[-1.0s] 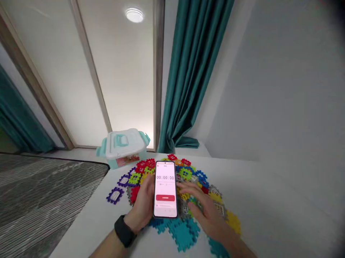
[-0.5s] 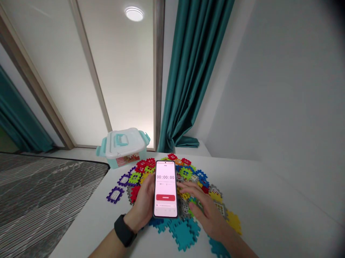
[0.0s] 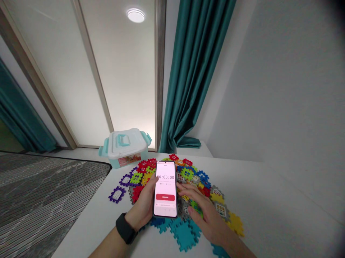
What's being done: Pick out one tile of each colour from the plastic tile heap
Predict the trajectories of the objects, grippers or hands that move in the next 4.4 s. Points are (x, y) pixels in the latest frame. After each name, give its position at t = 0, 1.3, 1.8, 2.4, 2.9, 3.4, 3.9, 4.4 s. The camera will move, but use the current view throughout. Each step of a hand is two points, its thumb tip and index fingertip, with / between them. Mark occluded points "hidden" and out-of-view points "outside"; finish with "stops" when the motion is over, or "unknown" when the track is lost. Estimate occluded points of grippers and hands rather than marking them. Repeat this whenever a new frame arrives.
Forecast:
black smartphone: (165, 188) (55, 197) (53, 212) (57, 212) (60, 211) stops
left hand: (162, 177)/(168, 173) (56, 195)/(56, 182) (57, 203)/(55, 202) unknown
right hand: (186, 207)/(178, 195) (184, 213)/(177, 203) (187, 207)/(181, 197) (186, 206)/(180, 197) (186, 199)/(179, 195) (191, 195)/(183, 194) (181, 189)/(174, 189) (187, 189)/(182, 176)

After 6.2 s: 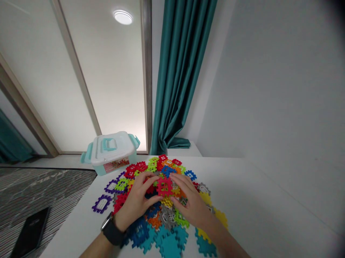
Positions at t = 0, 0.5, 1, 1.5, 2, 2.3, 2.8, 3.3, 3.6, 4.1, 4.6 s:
red square plastic tile: (165, 187) (165, 189) (168, 187) (164, 189) (166, 190) (169, 190) (167, 187) (169, 190) (169, 192) (173, 192) (204, 174)
left hand: (162, 197)/(161, 180) (164, 201)/(161, 183) (157, 190)/(164, 180) (158, 187)/(163, 181) unknown
right hand: (172, 196)/(168, 177) (173, 196)/(168, 179) (172, 198)/(172, 184) (169, 196)/(169, 195) (174, 193)/(170, 192) (174, 183)/(174, 186) (176, 186)/(171, 185) (177, 184)/(171, 183) (176, 188)/(170, 183) (178, 201)/(171, 191) (206, 177)/(201, 175)

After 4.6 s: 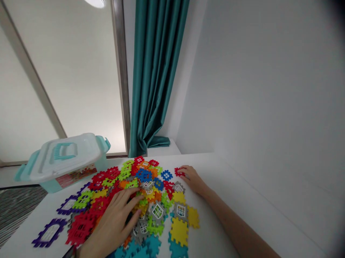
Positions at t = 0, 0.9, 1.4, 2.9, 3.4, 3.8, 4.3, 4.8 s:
red square plastic tile: (180, 172) (174, 163) (173, 159) (169, 161) stops
red square plastic tile: hidden hidden hidden hidden (97, 204) (98, 206) (129, 193) (135, 203)
left hand: (139, 210)/(145, 199) (136, 212)/(143, 201) (135, 211)/(142, 201) (119, 200)/(126, 196) (101, 209)/(105, 192) (95, 217)/(104, 198) (127, 205)/(131, 186) (133, 215)/(133, 197)
right hand: (181, 175)/(177, 173) (179, 171)/(174, 166) (177, 169)/(172, 163) (147, 207)/(135, 200) (145, 210)/(134, 202) (145, 211)/(133, 204) (147, 205)/(142, 187) (145, 207)/(137, 196)

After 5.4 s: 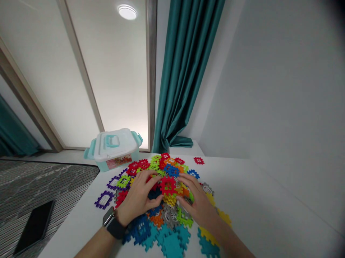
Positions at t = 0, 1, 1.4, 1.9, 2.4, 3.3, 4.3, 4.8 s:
red square plastic tile: (168, 186) (171, 190) (175, 190) (169, 189) (169, 190) (170, 192) (171, 190) (177, 188)
left hand: (159, 194)/(163, 180) (163, 199)/(166, 185) (166, 195)/(167, 189) (164, 197)/(165, 181) (165, 199)/(165, 185) (168, 203)/(167, 186) stops
right hand: (180, 195)/(176, 181) (181, 197)/(174, 191) (181, 188)/(178, 185) (180, 195)/(175, 183) (180, 198)/(172, 194) (177, 197)/(173, 185) (176, 199)/(171, 190) (181, 197)/(175, 186)

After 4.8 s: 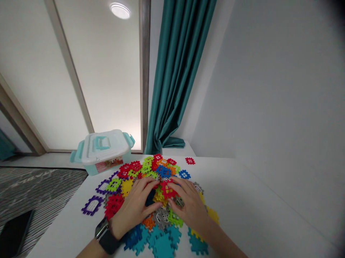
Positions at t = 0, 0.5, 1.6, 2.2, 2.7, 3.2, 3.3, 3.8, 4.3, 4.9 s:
red square plastic tile: (169, 189) (196, 169) (191, 160) stops
blue square plastic tile: hidden hidden hidden hidden hidden (146, 197) (146, 197) (147, 198) (149, 186) (162, 194)
left hand: (160, 202)/(160, 186) (156, 198)/(161, 190) (155, 199)/(161, 191) (155, 199)/(161, 191) (153, 195)/(158, 190) (137, 187)/(141, 183) (138, 192)/(141, 185) (138, 205)/(142, 196) (144, 187)/(144, 190) (158, 190)/(156, 195)
right hand: (172, 198)/(167, 187) (196, 174)/(194, 168) (192, 164)/(189, 160) (191, 164)/(189, 160) (184, 174)/(180, 170) (167, 199)/(158, 196) (168, 200)/(159, 197) (168, 202)/(159, 200) (168, 201)/(160, 195) (169, 202)/(163, 189)

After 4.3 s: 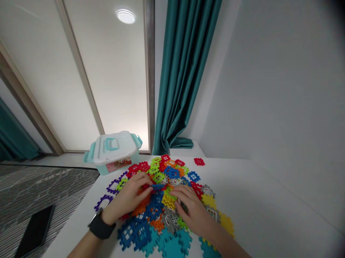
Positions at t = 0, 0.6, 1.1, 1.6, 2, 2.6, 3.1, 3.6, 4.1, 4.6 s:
blue square plastic tile: (157, 187) (170, 196) (171, 194) (172, 199) (174, 196) (169, 197) (171, 194) (168, 192) (170, 196) (169, 195)
left hand: (152, 188)/(153, 192) (167, 192)/(164, 197) (167, 205)/(167, 185) (167, 209)/(169, 190) (165, 201)/(165, 193) (158, 192)/(162, 191) (163, 202)/(163, 191) (158, 190)/(160, 190) (160, 196)/(164, 189) (164, 203)/(165, 187)
right hand: (177, 203)/(168, 197) (178, 205)/(172, 191) (179, 205)/(172, 187) (177, 211)/(172, 189) (176, 209)/(175, 189) (177, 207)/(173, 190) (177, 206)/(172, 192) (177, 205)/(171, 193) stops

